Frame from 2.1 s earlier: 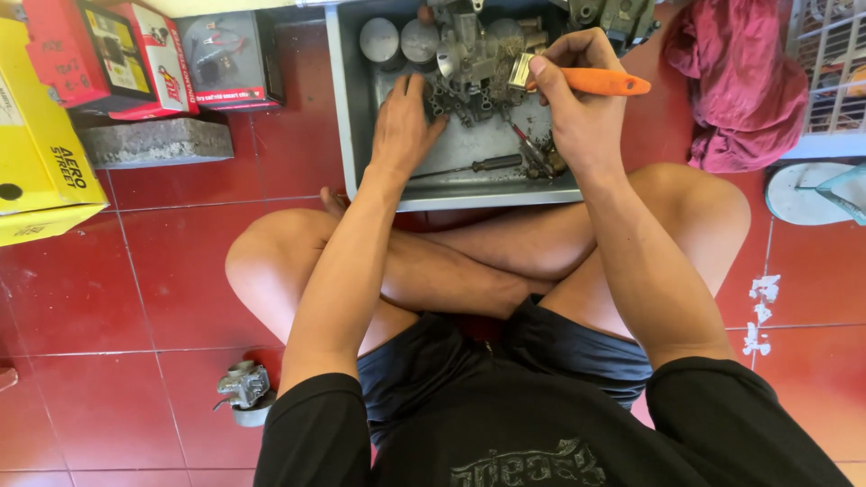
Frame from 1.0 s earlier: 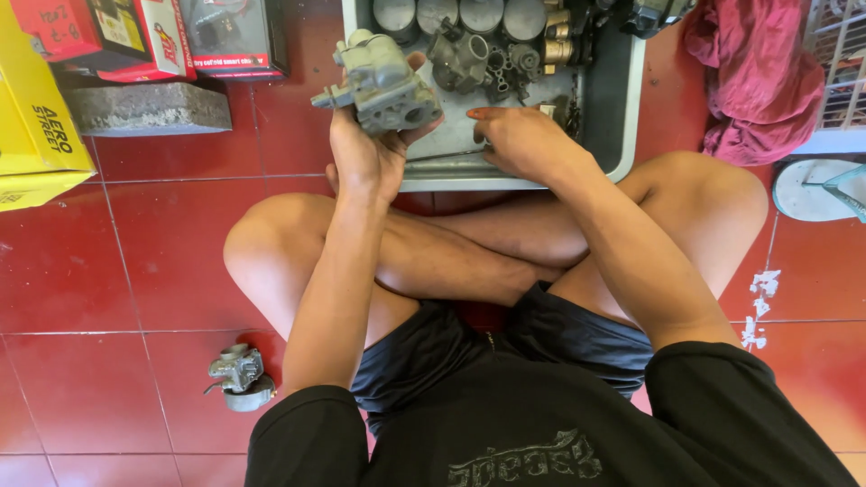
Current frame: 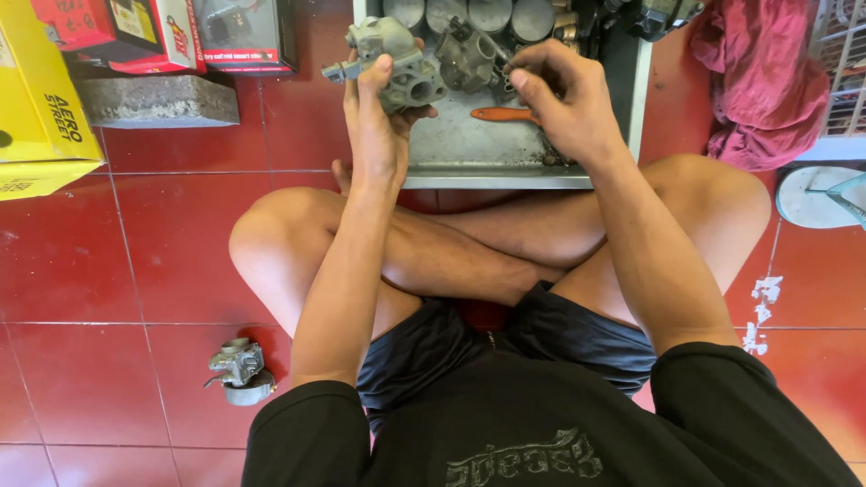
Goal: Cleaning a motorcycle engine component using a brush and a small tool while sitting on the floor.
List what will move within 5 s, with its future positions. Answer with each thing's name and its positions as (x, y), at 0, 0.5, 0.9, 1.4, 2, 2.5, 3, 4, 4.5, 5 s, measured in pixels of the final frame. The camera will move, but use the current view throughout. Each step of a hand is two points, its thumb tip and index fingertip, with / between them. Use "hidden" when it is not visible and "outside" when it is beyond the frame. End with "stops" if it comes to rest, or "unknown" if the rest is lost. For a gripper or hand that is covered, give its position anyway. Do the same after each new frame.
grey metal carburetor body: (395, 68) (411, 67) (441, 81) (451, 84) (468, 99) (395, 92) (385, 83) (454, 117) (421, 97) (392, 94)
black-handled screwdriver: (511, 68) (510, 71) (530, 61) (554, 79) (533, 70) (512, 71) (478, 109) (512, 98) (509, 81) (474, 108)
left hand: (381, 64)/(396, 38) (435, 102)/(391, 21) (465, 112)/(424, 54) (433, 81)/(438, 54) (457, 85)/(459, 74) (344, 68)/(397, 49) (335, 58)/(384, 35) (437, 93)/(453, 78) (374, 69)/(432, 64) (344, 61)/(394, 54)
right hand: (518, 82)/(513, 71) (527, 93)/(527, 83) (537, 76)/(536, 75) (544, 89)/(538, 76) (503, 93)/(507, 103) (518, 94)/(508, 60) (500, 119)/(491, 101) (473, 137)/(490, 121) (523, 103)/(503, 68) (510, 121)/(495, 100)

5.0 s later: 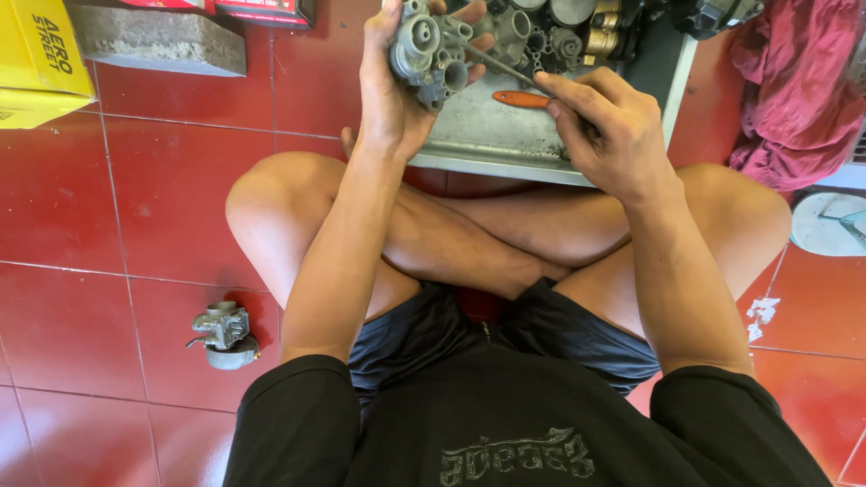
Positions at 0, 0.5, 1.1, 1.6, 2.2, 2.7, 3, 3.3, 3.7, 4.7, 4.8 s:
grey metal carburetor body: (430, 57) (417, 41) (439, 51) (430, 50) (464, 52) (485, 62) (485, 64) (464, 60) (441, 52) (431, 32) (434, 30)
black-handled screwdriver: (530, 82) (521, 96) (526, 112) (521, 93) (538, 77) (533, 74) (531, 74) (574, 90) (561, 92) (653, 62) (566, 112)
left hand: (384, 11)/(438, 11) (382, 10)/outside (453, 35)/(440, 8) (405, 8)/(432, 11) (438, 28)/(443, 19) (471, 47)/(463, 40) (464, 50)/(466, 45) (438, 25)/(463, 17) (415, 21)/(438, 16) (441, 23)/(416, 0) (444, 21)/outside
right hand: (552, 104)/(542, 77) (552, 117)/(534, 93) (549, 128)/(545, 119) (547, 105)/(545, 90) (520, 88)/(521, 98) (509, 88)/(512, 97) (503, 90)/(510, 99) (592, 76)/(589, 42) (577, 64)/(567, 32) (674, 38)/(642, 24) (554, 105)/(548, 87)

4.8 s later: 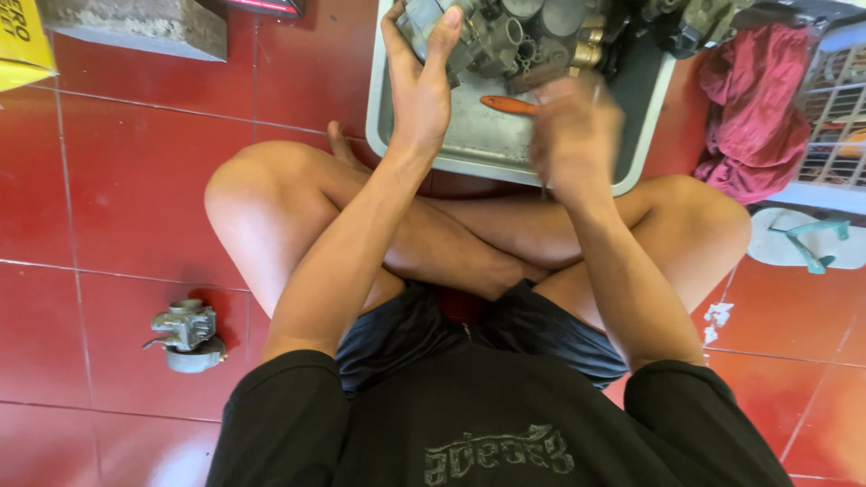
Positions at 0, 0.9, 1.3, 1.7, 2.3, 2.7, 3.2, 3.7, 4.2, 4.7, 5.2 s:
grey metal carburetor body: (436, 32) (428, 31) (431, 19) (433, 29) (443, 26) (470, 42) (489, 58) (489, 60) (476, 58) (450, 63) (450, 62)
black-handled screwdriver: (558, 122) (687, 56) (507, 115) (570, 106) (507, 124) (570, 76) (557, 76) (550, 63) (601, 59) (599, 148) (518, 164)
left hand: (450, 24)/outside (445, 27)/(409, 7) (451, 28)/(416, 4) (451, 27)/(418, 7) (459, 30)/(427, 6) (492, 54)/(453, 17) (512, 71)/(471, 30) (491, 51)/(474, 37) (475, 45)/(459, 27) (411, 27)/(447, 27) (411, 27)/(457, 35)
right hand: (547, 115)/(542, 97) (674, 72)/(644, 78) (511, 136)/(490, 138) (578, 94)/(562, 105) (503, 145)/(484, 153) (537, 87)/(529, 84) (522, 90)/(519, 95) (539, 78)/(518, 90) (606, 59)/(572, 68) (567, 114)/(558, 109) (494, 154)/(497, 144)

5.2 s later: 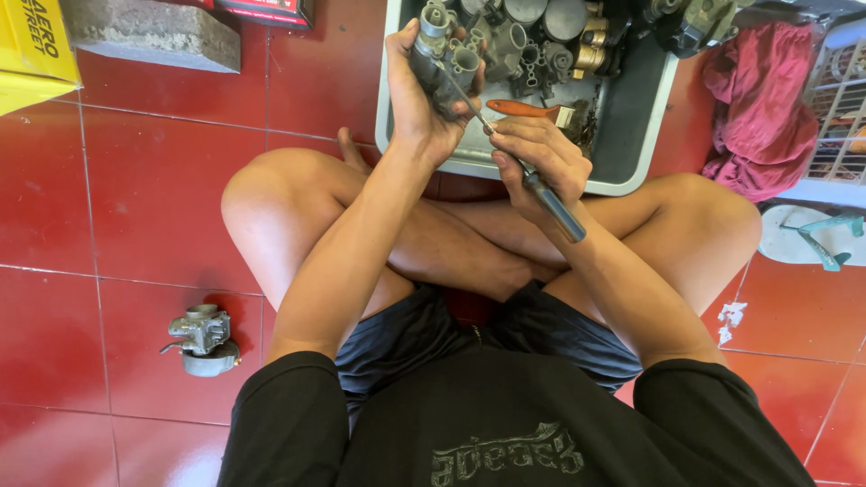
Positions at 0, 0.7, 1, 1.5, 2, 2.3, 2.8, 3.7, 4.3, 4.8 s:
grey metal carburetor body: (447, 60) (453, 60) (448, 54) (450, 59) (455, 73) (476, 71) (462, 72) (465, 61) (474, 69) (424, 53)
black-handled screwdriver: hidden hidden hidden (495, 118) (469, 117) hidden (470, 103) (574, 73) hidden (542, 123)
left hand: (407, 25)/(453, 32) (424, 25)/(454, 21) (408, 16)/(435, 13) (409, 19)/(460, 22) (400, 17)/(460, 27) (427, 32)/(479, 43) (409, 46)/(447, 45) (463, 49)/(446, 42) (462, 53)/(452, 55) (381, 28)/(400, 23)
right hand: (493, 150)/(495, 140) (503, 143)/(513, 141) (513, 141)/(491, 99) (499, 118)/(492, 95) (486, 139)/(477, 120) (498, 125)/(498, 127) (464, 130)/(457, 136) (497, 105)/(506, 90) (495, 100)/(501, 91) (513, 127)/(509, 121)

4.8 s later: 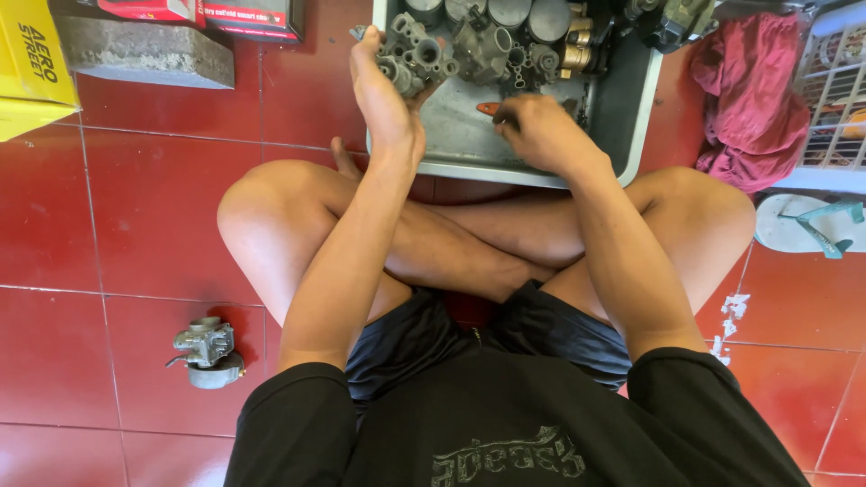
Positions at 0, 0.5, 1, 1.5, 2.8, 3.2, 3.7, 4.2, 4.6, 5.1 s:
orange-handled paintbrush: (490, 108) (522, 110) (533, 105) (565, 63) (671, 14) (552, 94) (505, 121) (524, 124) (509, 146) (542, 107)
grey metal carburetor body: (410, 60) (419, 63) (414, 61) (493, 93) (415, 52) (468, 99) (449, 91) (456, 95) stops
black-handled screwdriver: (506, 124) (486, 149) stops
left hand: (365, 37)/(385, 32) (372, 43)/(399, 34) (360, 42)/(390, 32) (507, 133)/(485, 45) (341, 27)/outside (448, 41)/(463, 63) (403, 47)/(437, 64) (422, 63)/(443, 70) (420, 68)/(441, 75) (415, 70)/(439, 66)
right hand: (503, 127)/(499, 122) (546, 109)/(568, 105) (534, 116)/(576, 111) (509, 89)/(531, 66) (636, 9)/outside (496, 92)/(505, 84) (466, 110)/(476, 93) (469, 117)/(484, 95) (459, 138)/(472, 122) (486, 95)/(510, 75)

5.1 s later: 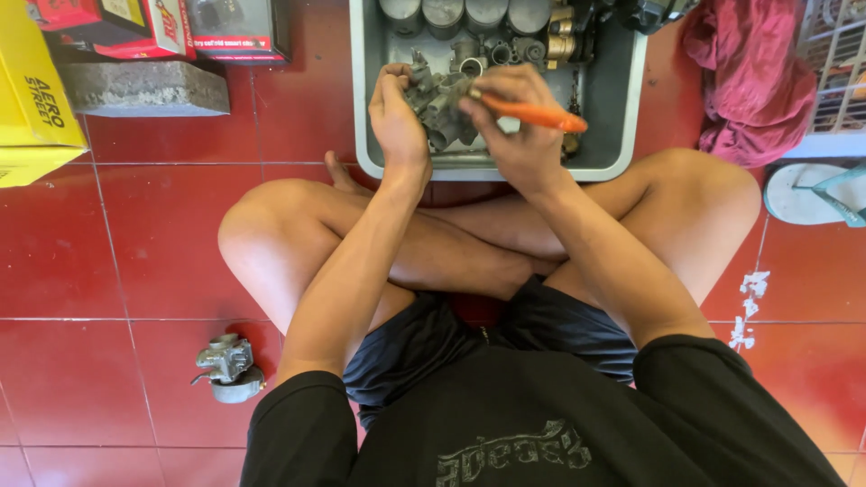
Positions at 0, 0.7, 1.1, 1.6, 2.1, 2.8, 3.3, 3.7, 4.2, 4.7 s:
orange-handled paintbrush: (514, 110) (534, 110) (506, 131) (493, 156) (589, 67) (523, 92) (516, 90) (529, 72) (511, 106) (504, 125)
grey metal carburetor body: (441, 106) (461, 112) (458, 99) (462, 92) (445, 120) (463, 82) (470, 84) (453, 92) (438, 86) (437, 90)
left hand: (395, 84)/(418, 78) (425, 77)/(441, 67) (425, 75)/(435, 63) (430, 73)/(441, 62) (371, 56)/(423, 82) (373, 58)/(440, 53) (429, 64)/(452, 39) (456, 73)/(448, 65) (400, 57)/(436, 51) (399, 57)/(442, 51)
right hand: (460, 103)/(478, 82) (476, 120)/(494, 95) (463, 136)/(464, 114) (468, 143)/(458, 129) (562, 53)/(560, 45) (494, 79)/(493, 52) (494, 96)/(505, 52) (517, 76)/(520, 60) (495, 110)/(494, 96) (489, 134)/(487, 124)

